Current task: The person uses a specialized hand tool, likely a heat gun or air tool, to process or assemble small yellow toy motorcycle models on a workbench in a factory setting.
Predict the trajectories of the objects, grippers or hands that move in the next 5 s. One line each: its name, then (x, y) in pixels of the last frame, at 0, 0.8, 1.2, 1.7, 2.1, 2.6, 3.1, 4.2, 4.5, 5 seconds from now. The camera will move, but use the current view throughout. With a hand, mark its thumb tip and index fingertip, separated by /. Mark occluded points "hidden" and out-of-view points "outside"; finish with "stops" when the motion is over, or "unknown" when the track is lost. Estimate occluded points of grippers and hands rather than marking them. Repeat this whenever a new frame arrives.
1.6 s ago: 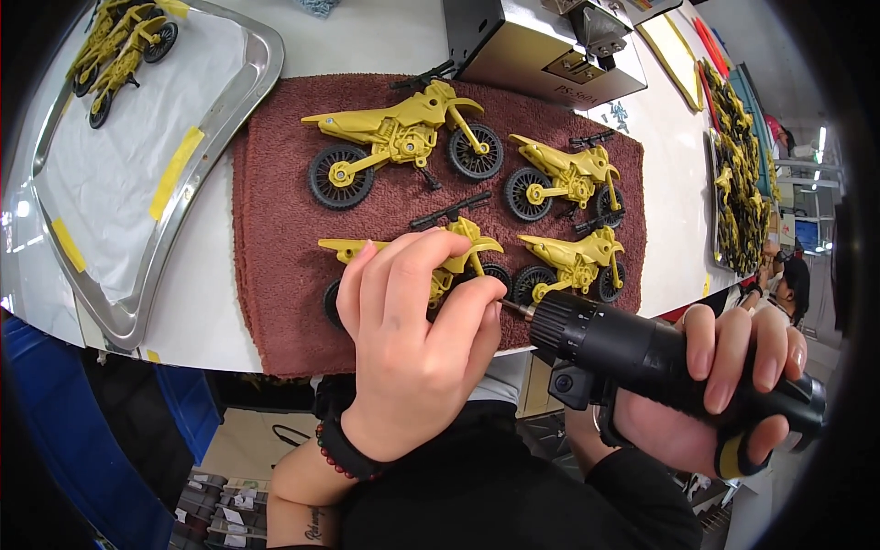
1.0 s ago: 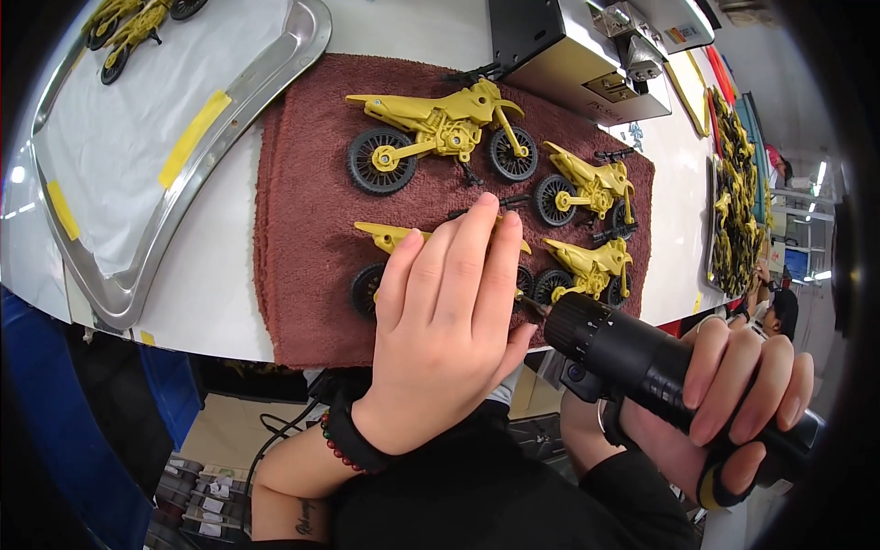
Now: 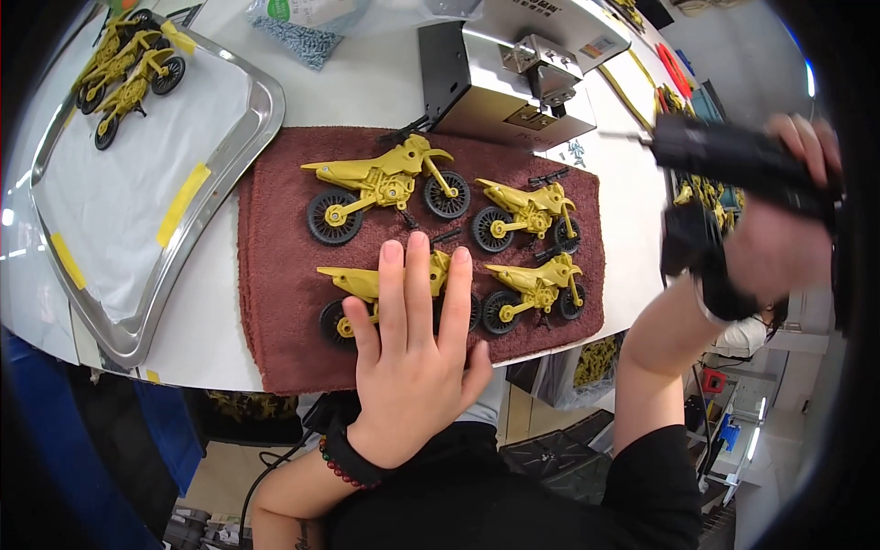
black electric screwdriver: (743, 158) (603, 354) (449, 441) (414, 442) (743, 149) (707, 81) (522, 217) (707, 299) (662, 310) (629, 316)
yellow toy motorcycle: (396, 286) (396, 286) (396, 286) (396, 286) (396, 286) (396, 286) (396, 286) (396, 286) (396, 286) (409, 267)
left hand: (470, 337)/(450, 258) (477, 328)/(474, 254) (486, 317)/(480, 253) (479, 314)/(473, 252) (475, 362)/(481, 259) (475, 361)/(476, 262) (466, 341)/(466, 295) (467, 411)/(443, 301) (354, 388)/(280, 272) (395, 305)/(391, 232)

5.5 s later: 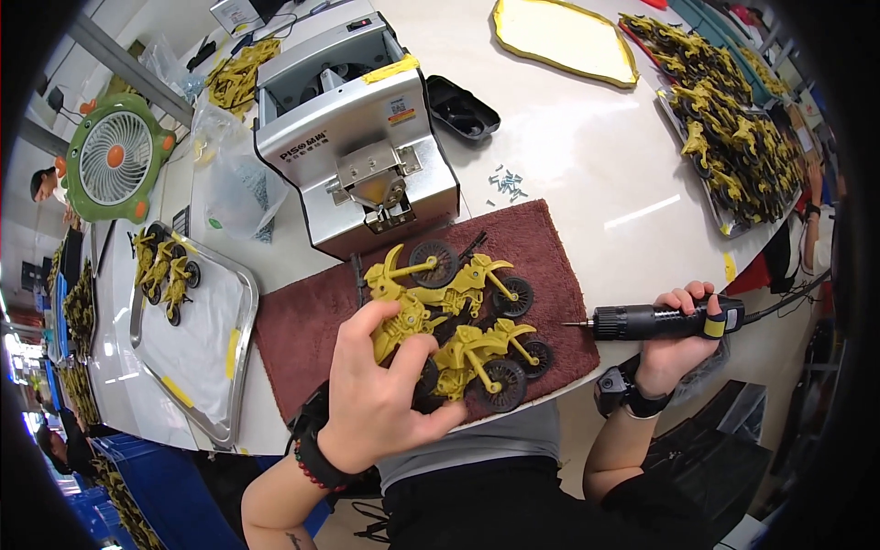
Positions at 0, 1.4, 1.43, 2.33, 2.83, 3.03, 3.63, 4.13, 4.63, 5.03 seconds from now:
black electric screwdriver: (660, 322) (677, 303) (675, 299) (676, 294) (670, 311) (670, 314) (663, 314) (663, 316) (659, 320) (659, 322)
yellow toy motorcycle: (467, 360) (354, 470) (338, 484) hidden hidden hidden hidden hidden hidden hidden
yellow toy motorcycle: (401, 305) (280, 403) (263, 423) hidden hidden hidden hidden hidden hidden hidden
yellow toy motorcycle: (461, 286) (329, 384) (306, 397) hidden hidden hidden hidden hidden hidden hidden
yellow toy motorcycle: (506, 338) (345, 416) (323, 430) hidden hidden hidden hidden hidden hidden hidden
yellow toy motorcycle: (179, 283) (179, 283) (179, 283) (179, 283) (179, 283) (183, 285) (176, 297) (178, 304) (312, 328) (406, 413)
left hand: (449, 392)/(426, 353) (342, 455)/(319, 447) (322, 464)/(299, 459) (169, 444)/(156, 440) (188, 303)/(159, 243) (188, 307)/(161, 256) (172, 307)/(154, 275) (158, 319)/(143, 286) (311, 352)/(285, 316) (377, 421)/(373, 370)
right hand: (714, 301)/(710, 288) (724, 288)/(718, 282) (726, 287)/(720, 281) (721, 280)/(715, 275) (719, 295)/(712, 283) (719, 296)/(712, 285) (716, 295)/(708, 281) (715, 297)/(707, 281) (712, 305)/(705, 285) (713, 307)/(706, 286)

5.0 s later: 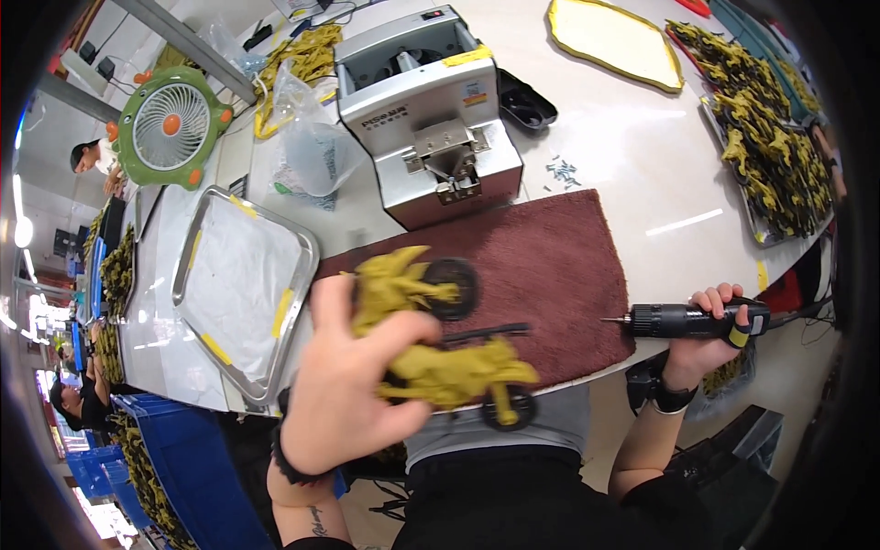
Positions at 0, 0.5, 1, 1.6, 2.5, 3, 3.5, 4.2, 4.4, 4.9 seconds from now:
black electric screwdriver: (692, 320) (692, 322) (694, 319) (684, 177) (301, 254) (282, 262) (431, 160) (343, 182) (330, 202) (322, 219)
yellow toy motorcycle: (454, 374) (541, 405) (384, 392) (376, 380) stops
yellow toy motorcycle: (392, 289) (520, 333) (506, 351) stops
yellow toy motorcycle: hidden (380, 301) (380, 301) (379, 305) (402, 284) (405, 283) stops
left hand: (420, 385)/(425, 331) (507, 424)/(524, 372) (371, 412)/(364, 379) (364, 319)/(370, 287) (400, 305)/(388, 271) (411, 301)/(399, 272) stops

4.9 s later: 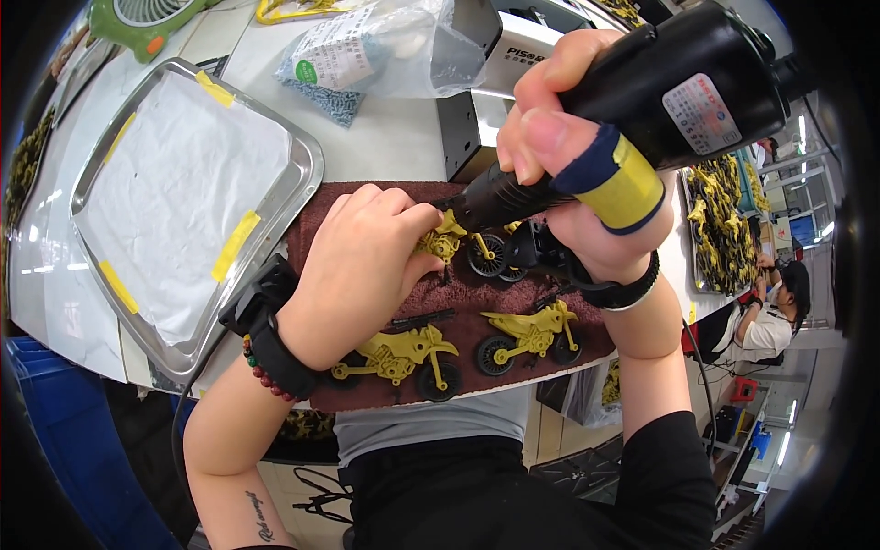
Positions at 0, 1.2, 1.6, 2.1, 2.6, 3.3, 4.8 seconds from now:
black electric screwdriver: (612, 131) (683, 128) (634, 217) (623, 223) (731, 138) (566, 151) (674, 88)
yellow toy motorcycle: (436, 241) (427, 236) (425, 242) (426, 243) (423, 234) (408, 230) (413, 232)
left hand: (430, 261)/(430, 225) (417, 261)/(429, 214) (415, 262)/(449, 211) (417, 263)/(451, 212) (401, 245)/(445, 208) (497, 332)/(479, 247) (495, 330)/(479, 223)
right hand: (543, 123)/(557, 50) (747, 89)/(733, 49) (691, 243)/(690, 151) (609, 239)/(637, 162) unknown

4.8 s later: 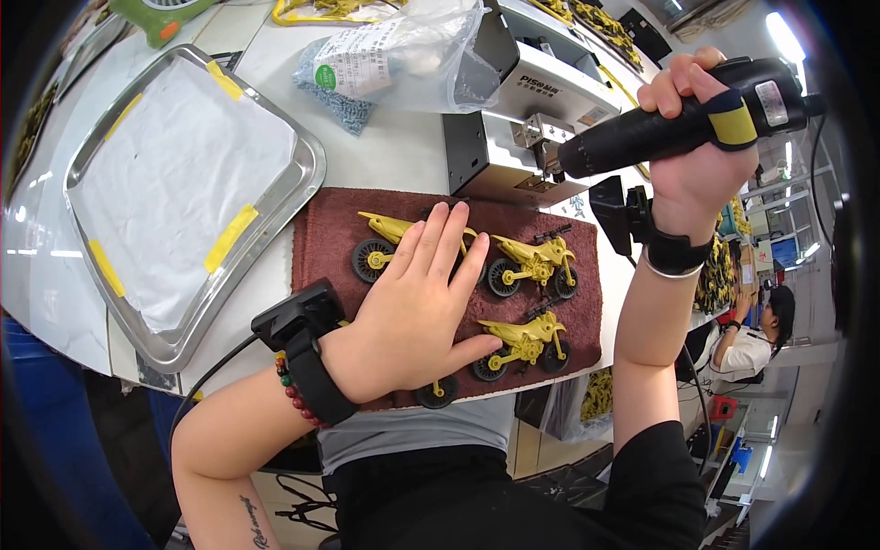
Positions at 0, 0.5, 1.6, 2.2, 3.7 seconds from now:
black electric screwdriver: (674, 124) (550, 101) (710, 154) (715, 224) (697, 256)
left hand: (492, 339)/(483, 237) (503, 343)/(485, 247) (487, 343)/(489, 238) (488, 327)/(494, 233) (515, 281)/(520, 251)
right hand: (709, 81)/(694, 51) (618, 56)/(578, 10) (773, 126)/(768, 107) (754, 211)/(744, 165) (789, 285)/(795, 240)

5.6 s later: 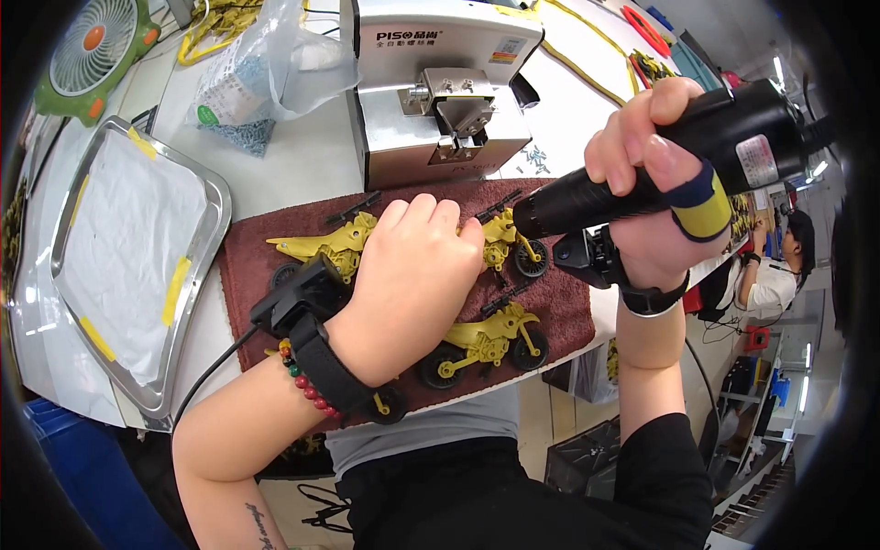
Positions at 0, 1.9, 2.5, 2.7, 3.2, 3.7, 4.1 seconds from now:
black electric screwdriver: (653, 168) (700, 248) (680, 249) (676, 250) (718, 150) (608, 46) (618, 245)
left hand: (461, 264)/(465, 230) (462, 264)/(463, 232) (463, 266)/(470, 229) (466, 265)/(479, 220) (471, 270)/(477, 222) (525, 347)/(529, 255) (524, 342)/(513, 314)
right hand: (660, 152)/(659, 104) (771, 254)/(773, 194) (704, 259)/(718, 202) (698, 263)/(710, 202) unknown

